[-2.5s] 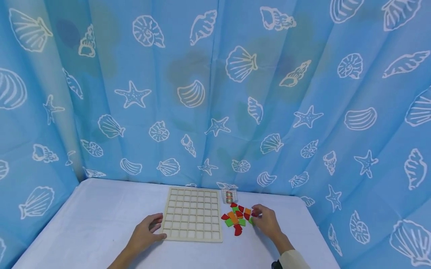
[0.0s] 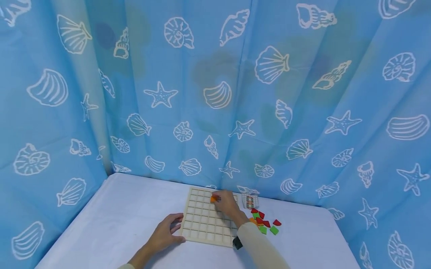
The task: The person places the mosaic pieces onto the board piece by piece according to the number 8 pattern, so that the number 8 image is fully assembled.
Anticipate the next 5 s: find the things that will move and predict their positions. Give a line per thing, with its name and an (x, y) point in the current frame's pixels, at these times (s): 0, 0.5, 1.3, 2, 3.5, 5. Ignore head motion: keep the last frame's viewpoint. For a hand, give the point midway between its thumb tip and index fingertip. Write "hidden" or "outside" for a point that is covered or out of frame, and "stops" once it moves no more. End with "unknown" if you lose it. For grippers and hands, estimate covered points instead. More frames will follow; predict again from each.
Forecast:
red quarter-circle tile: (277, 223) (277, 223) hidden hidden (269, 213) (229, 198)
right hand: (216, 195) (217, 195) (251, 198) (275, 215) (266, 210) (230, 196)

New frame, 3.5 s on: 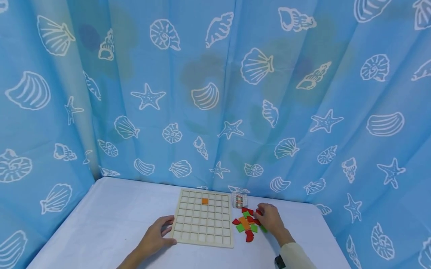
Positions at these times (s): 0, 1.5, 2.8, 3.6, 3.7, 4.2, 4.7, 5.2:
red quarter-circle tile: (259, 211) (220, 198) (211, 201) stops
right hand: (257, 208) (221, 196) (211, 197) (244, 202) (246, 205) stops

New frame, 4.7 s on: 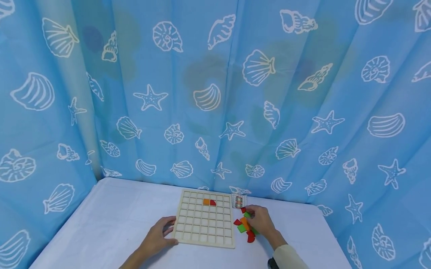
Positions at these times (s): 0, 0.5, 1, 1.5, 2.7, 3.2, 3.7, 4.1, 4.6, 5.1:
green square tile: (246, 214) (245, 213) (221, 209) (213, 208) stops
right hand: (247, 210) (245, 208) (222, 203) (214, 203) (245, 201) (251, 204) (248, 204) (248, 207) (248, 210) (246, 210)

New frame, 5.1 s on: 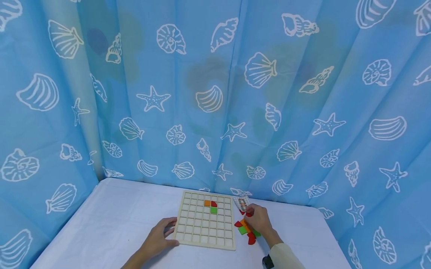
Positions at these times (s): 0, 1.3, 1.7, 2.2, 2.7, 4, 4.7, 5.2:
red quarter-circle tile: (249, 214) (214, 216) stops
orange square tile: (244, 223) hidden hidden hidden (244, 222) (224, 214) (206, 215) (206, 216)
right hand: (247, 212) (213, 211) (214, 211) (228, 212) (245, 218) (225, 209) (208, 210) (208, 210)

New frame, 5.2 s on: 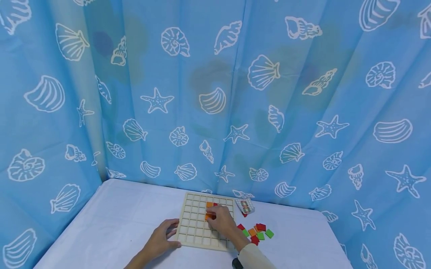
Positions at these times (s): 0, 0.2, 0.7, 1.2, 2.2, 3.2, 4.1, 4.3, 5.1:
right hand: (210, 211) (209, 212) (218, 209) (247, 215) (246, 208) (241, 211) (240, 216) stops

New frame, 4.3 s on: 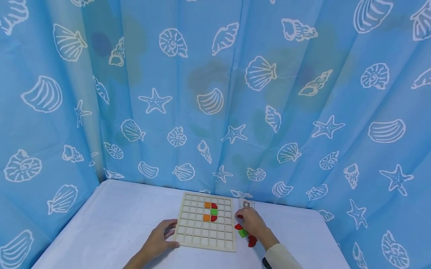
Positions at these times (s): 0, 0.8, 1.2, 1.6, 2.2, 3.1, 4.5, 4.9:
red quarter-circle tile: (240, 217) (240, 220) (240, 218) (240, 217) (209, 215) (200, 215) stops
right hand: (240, 217) (239, 216) (240, 216) (240, 215) (212, 211) (201, 211) (255, 210) (253, 208)

